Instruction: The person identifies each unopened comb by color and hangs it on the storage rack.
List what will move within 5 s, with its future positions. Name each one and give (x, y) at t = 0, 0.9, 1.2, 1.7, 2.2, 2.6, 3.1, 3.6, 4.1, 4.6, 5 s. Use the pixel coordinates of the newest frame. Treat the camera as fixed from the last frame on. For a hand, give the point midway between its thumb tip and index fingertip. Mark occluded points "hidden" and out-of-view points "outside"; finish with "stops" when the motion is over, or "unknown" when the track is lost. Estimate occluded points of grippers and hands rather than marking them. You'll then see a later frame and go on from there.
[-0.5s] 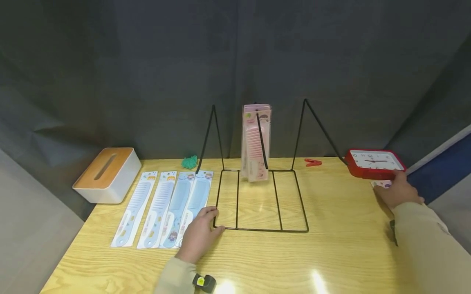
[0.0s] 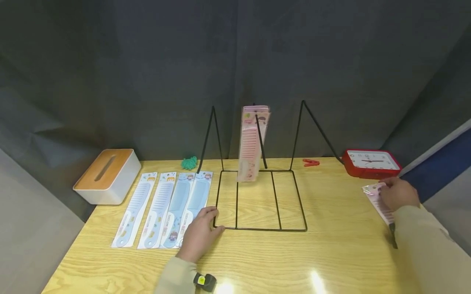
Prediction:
pink packaged comb: (387, 212) (342, 229) (315, 234) (288, 232) (281, 218) (262, 214) (257, 205) (253, 192) (251, 180) (253, 170) (254, 161)
right hand: (387, 185) (330, 171) (305, 178) (285, 178) (283, 163) (280, 165) (279, 166) (276, 155) (274, 144) (272, 132) (271, 124)

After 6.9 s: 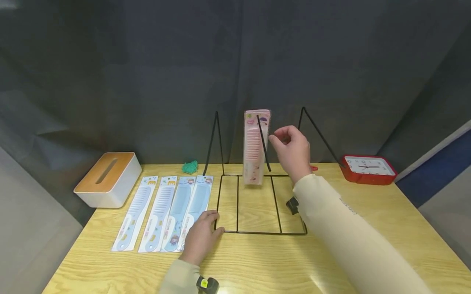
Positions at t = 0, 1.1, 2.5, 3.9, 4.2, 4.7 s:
blue packaged comb: (196, 212) (196, 212) (198, 211) (195, 203) (189, 195) (166, 187)
left hand: (229, 219) (230, 219) (205, 210) (196, 208) (193, 201) (180, 195)
right hand: (279, 136) (298, 200) (298, 214) stops

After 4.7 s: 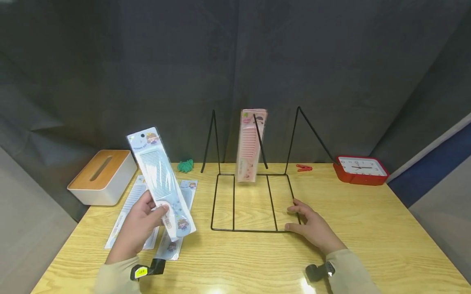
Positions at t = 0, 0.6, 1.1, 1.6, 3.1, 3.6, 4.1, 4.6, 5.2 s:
blue packaged comb: (162, 185) (155, 184) (172, 198) (183, 207) (201, 205) (207, 195) (214, 179) (214, 161) (212, 146)
left hand: (176, 193) (169, 189) (176, 197) (187, 205) (202, 206) (207, 195) (214, 182) (215, 162) (213, 149)

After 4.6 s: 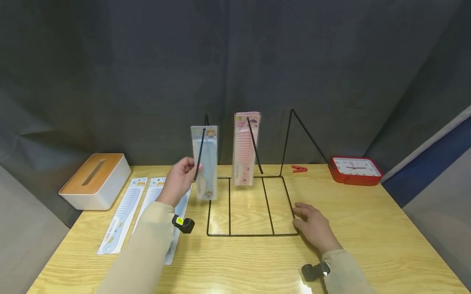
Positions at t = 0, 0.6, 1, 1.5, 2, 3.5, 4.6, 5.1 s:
blue packaged comb: (206, 164) (204, 149) stops
blue packaged comb: (177, 220) (177, 220) (177, 220) (177, 220) (176, 221) (179, 227) (182, 224) (193, 227)
left hand: (209, 165) (207, 151) (200, 156) (193, 172) (190, 186) (182, 184) (187, 189) (201, 194)

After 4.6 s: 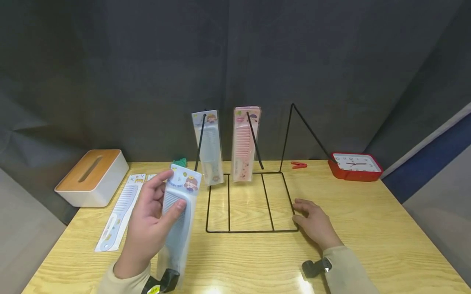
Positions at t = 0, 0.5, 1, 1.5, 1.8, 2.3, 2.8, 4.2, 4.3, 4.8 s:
blue packaged comb: (179, 225) (190, 228) (189, 227) (190, 227) (186, 223) (187, 222) (183, 222) (194, 220) (195, 217) (198, 199)
left hand: (185, 186) (199, 191) (200, 191) (202, 193) (196, 189) (194, 187) (192, 186) (199, 183) (198, 183) (202, 173)

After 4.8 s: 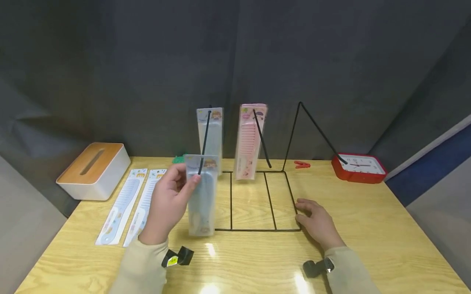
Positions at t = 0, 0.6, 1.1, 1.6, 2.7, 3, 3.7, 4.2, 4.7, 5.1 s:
blue packaged comb: (202, 196) (207, 175) (213, 153) (210, 147) stops
pale blue wide-tooth packaged comb: (144, 207) (144, 207) (144, 207) (144, 207) (144, 207) (144, 207) (152, 208) (159, 217) (161, 218) (167, 221)
left hand: (206, 170) (210, 150) (213, 136) (211, 130) (187, 152) (176, 162) (172, 184) (173, 188) (166, 183) (167, 181)

